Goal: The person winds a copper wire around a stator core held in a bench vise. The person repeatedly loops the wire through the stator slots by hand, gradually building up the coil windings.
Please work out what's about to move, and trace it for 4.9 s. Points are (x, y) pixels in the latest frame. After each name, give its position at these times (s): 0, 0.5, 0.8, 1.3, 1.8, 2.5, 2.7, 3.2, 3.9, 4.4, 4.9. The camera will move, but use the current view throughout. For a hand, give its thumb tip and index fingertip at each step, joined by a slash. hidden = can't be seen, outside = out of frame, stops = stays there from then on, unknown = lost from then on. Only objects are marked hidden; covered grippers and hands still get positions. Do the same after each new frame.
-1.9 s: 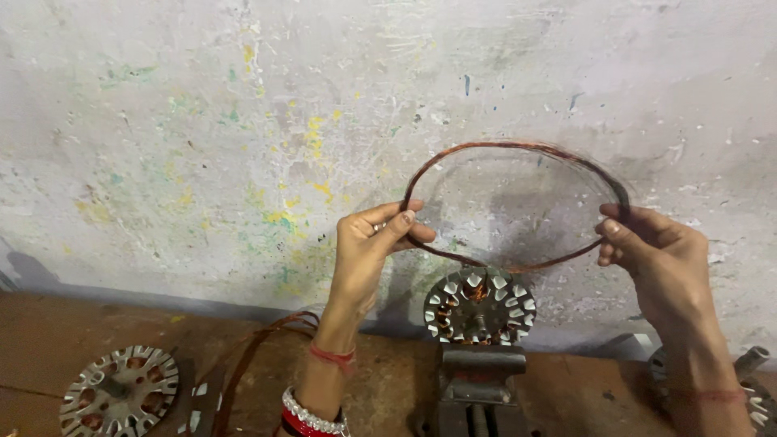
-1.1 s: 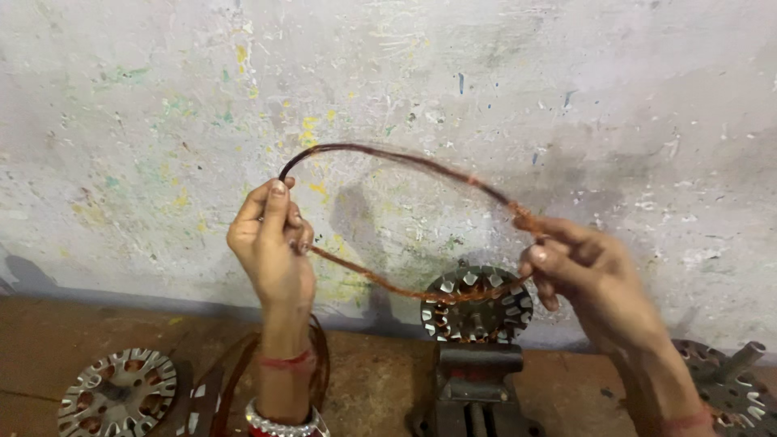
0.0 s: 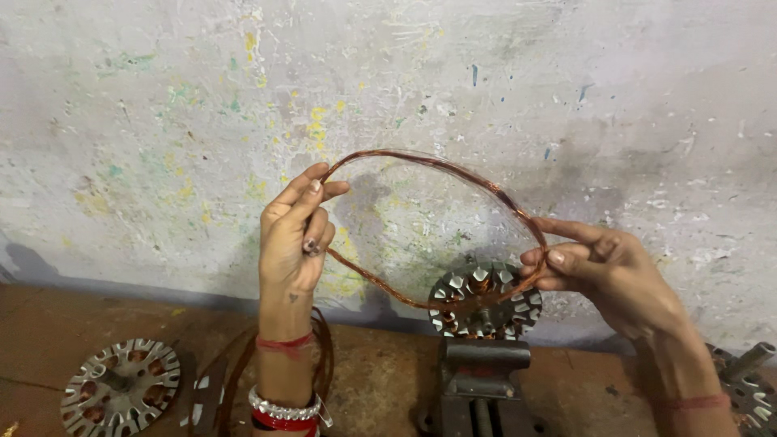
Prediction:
looped copper wire coil: (443, 166) (447, 171) (451, 174) (474, 196) (471, 186) (453, 228) (449, 235) (428, 256) (477, 279) (473, 254) (481, 269)
left hand: (312, 184)/(326, 169) (316, 184)/(331, 170) (319, 186)/(334, 171) (341, 190)/(357, 174) (331, 188)/(345, 173) (324, 193)/(332, 178) (326, 194)/(334, 186) (339, 261)/(333, 268) (471, 278)/(473, 267) (414, 244)/(424, 246) (454, 299)/(463, 246)
right hand: (553, 256)/(537, 224) (562, 276)/(546, 234) (571, 283)/(553, 239) (573, 258)/(575, 246) (444, 347)/(435, 315) (487, 386)/(469, 363) (495, 387)/(479, 373) (544, 252)/(520, 263) (512, 268)/(473, 286) (504, 300)/(487, 288) (504, 292)/(491, 282)

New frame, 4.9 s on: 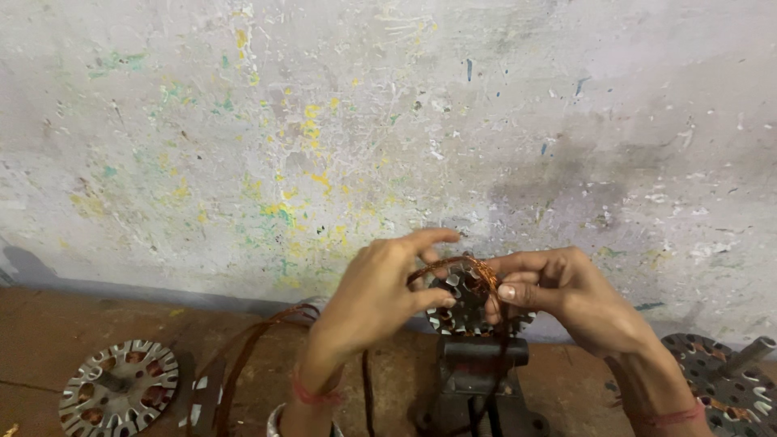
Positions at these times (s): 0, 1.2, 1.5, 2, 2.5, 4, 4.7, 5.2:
looped copper wire coil: (478, 266) (471, 270) (469, 271) (472, 280) (463, 226) (470, 265) (471, 280) (481, 281)
left hand: (451, 297)/(459, 243) (437, 257)/(443, 257) (437, 255)/(440, 258) (447, 266)/(450, 270) (381, 202)/(397, 203) (423, 268)/(407, 198) (446, 265)/(451, 265) (439, 257)/(446, 259)
right hand: (503, 289)/(489, 279) (490, 269)/(467, 272) (500, 260)/(468, 266) (495, 256)/(480, 269) (524, 237)/(461, 261) (493, 306)/(479, 282) (504, 267)/(490, 244) (532, 242)/(520, 219)

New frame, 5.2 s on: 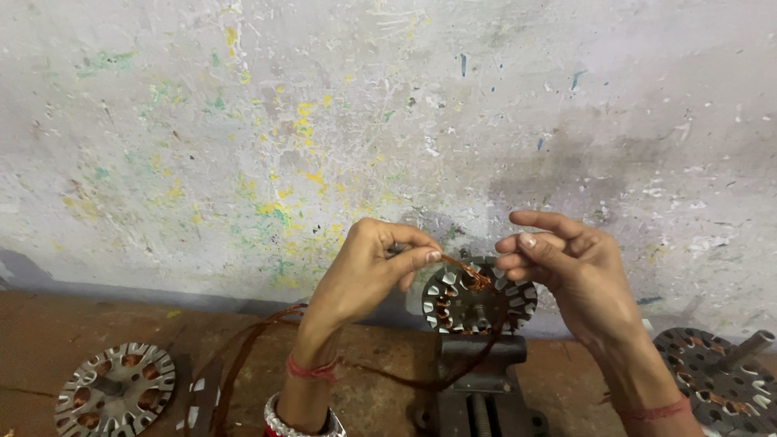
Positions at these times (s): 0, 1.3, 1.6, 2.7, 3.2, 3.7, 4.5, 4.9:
looped copper wire coil: (476, 277) (490, 259) (539, 294) (571, 338) (567, 336) (491, 248) stops
left hand: (434, 253)/(441, 255) (477, 262)/(483, 265) (493, 274)/(495, 274) (519, 292)/(507, 320) (520, 274)/(526, 285) (473, 244)/(481, 248) (476, 247)/(475, 280) (474, 234)/(478, 267)
right hand: (526, 237)/(515, 214) (519, 260)/(501, 251) (514, 264)/(503, 264) (511, 263)/(505, 264) (518, 250)/(506, 251) (506, 262)/(502, 243) (496, 270)/(492, 263) (500, 268)/(493, 254)

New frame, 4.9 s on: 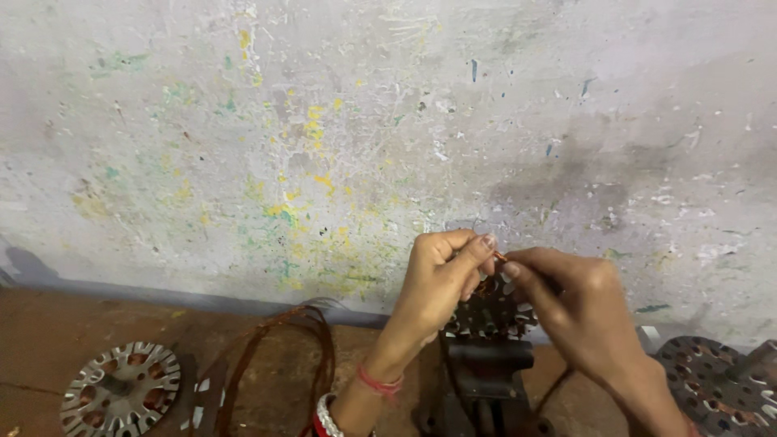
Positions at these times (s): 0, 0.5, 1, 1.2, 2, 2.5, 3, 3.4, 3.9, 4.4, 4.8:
looped copper wire coil: (500, 257) (500, 256) (505, 247) (530, 254) (542, 238) (548, 241) (538, 227) (515, 254) (504, 259) (502, 256) (496, 261)
left hand: (487, 238)/(490, 271) (463, 227)/(467, 259) (466, 226)/(475, 252) (470, 227)/(481, 255) (464, 224)/(481, 247) (449, 219)/(459, 242) (425, 205)/(435, 229) (472, 229)/(477, 261) (498, 247)/(497, 280) (497, 252)/(496, 272) (493, 260)/(497, 256)
right hand: (512, 272)/(504, 259) (524, 275)/(526, 299) (550, 250)/(558, 246) (463, 317)/(478, 296) (455, 313)/(453, 300) (450, 335)/(460, 337) (456, 348)/(465, 347) (527, 278)/(543, 267) (511, 274)/(514, 257) (512, 260)/(510, 250) (506, 266)/(505, 253)

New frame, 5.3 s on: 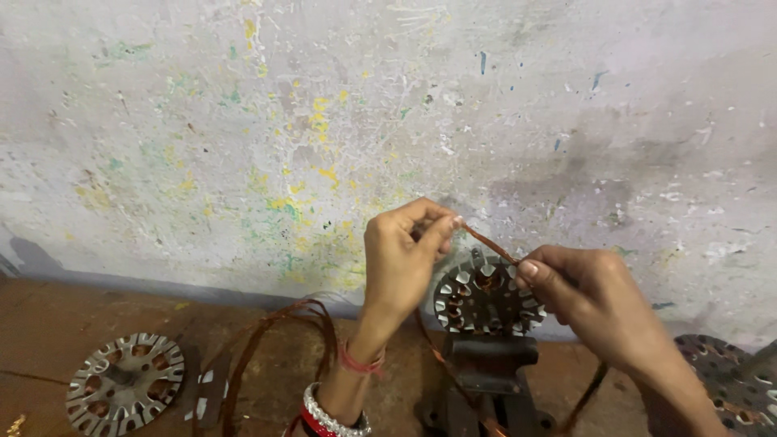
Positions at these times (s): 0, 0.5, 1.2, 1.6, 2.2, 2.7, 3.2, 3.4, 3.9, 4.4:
looped copper wire coil: (490, 244) (478, 229) (501, 216) (496, 230) (529, 252) (566, 261) (569, 234) (569, 234) (550, 248) (557, 250)
left hand: (453, 221)/(458, 224) (400, 191)/(405, 194) (393, 190)/(390, 206) (393, 188)/(391, 198) (483, 228)/(477, 240) (472, 226)/(469, 240) (478, 230)/(491, 211) (473, 229)/(490, 205) (473, 226)/(492, 212) (474, 228)/(493, 214)
right hand: (519, 267)/(523, 291) (564, 266)/(566, 291) (611, 237)/(603, 261) (582, 261)/(596, 287) (574, 282)/(580, 289) (467, 317)/(474, 295) (483, 291)/(486, 279) (482, 289)/(489, 286) (480, 290)/(486, 284) (472, 304)/(486, 308)

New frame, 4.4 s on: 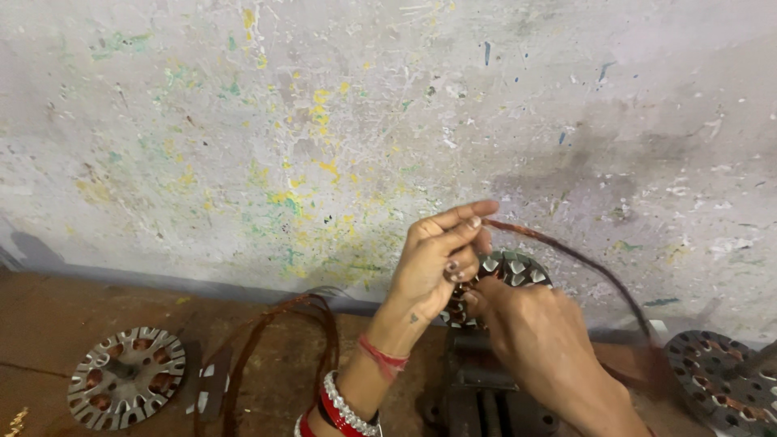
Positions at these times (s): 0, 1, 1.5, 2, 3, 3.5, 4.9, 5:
looped copper wire coil: (559, 245) (556, 241) (548, 245) (514, 250) (523, 246) (529, 234) (546, 231) (540, 231)
left hand: (474, 223)/(494, 209) (445, 211)/(462, 198) (445, 211)/(463, 201) (475, 229)/(495, 219) (508, 242)/(527, 227) (512, 241)/(525, 239) (519, 255)/(531, 242) (519, 257)/(529, 234)
right hand: (473, 301)/(487, 304) (496, 338)/(485, 329) (485, 348)/(469, 334) (519, 295)/(538, 280) (539, 260)/(538, 246) (547, 242)/(546, 225) (569, 230)/(570, 221) (571, 233)/(572, 225)

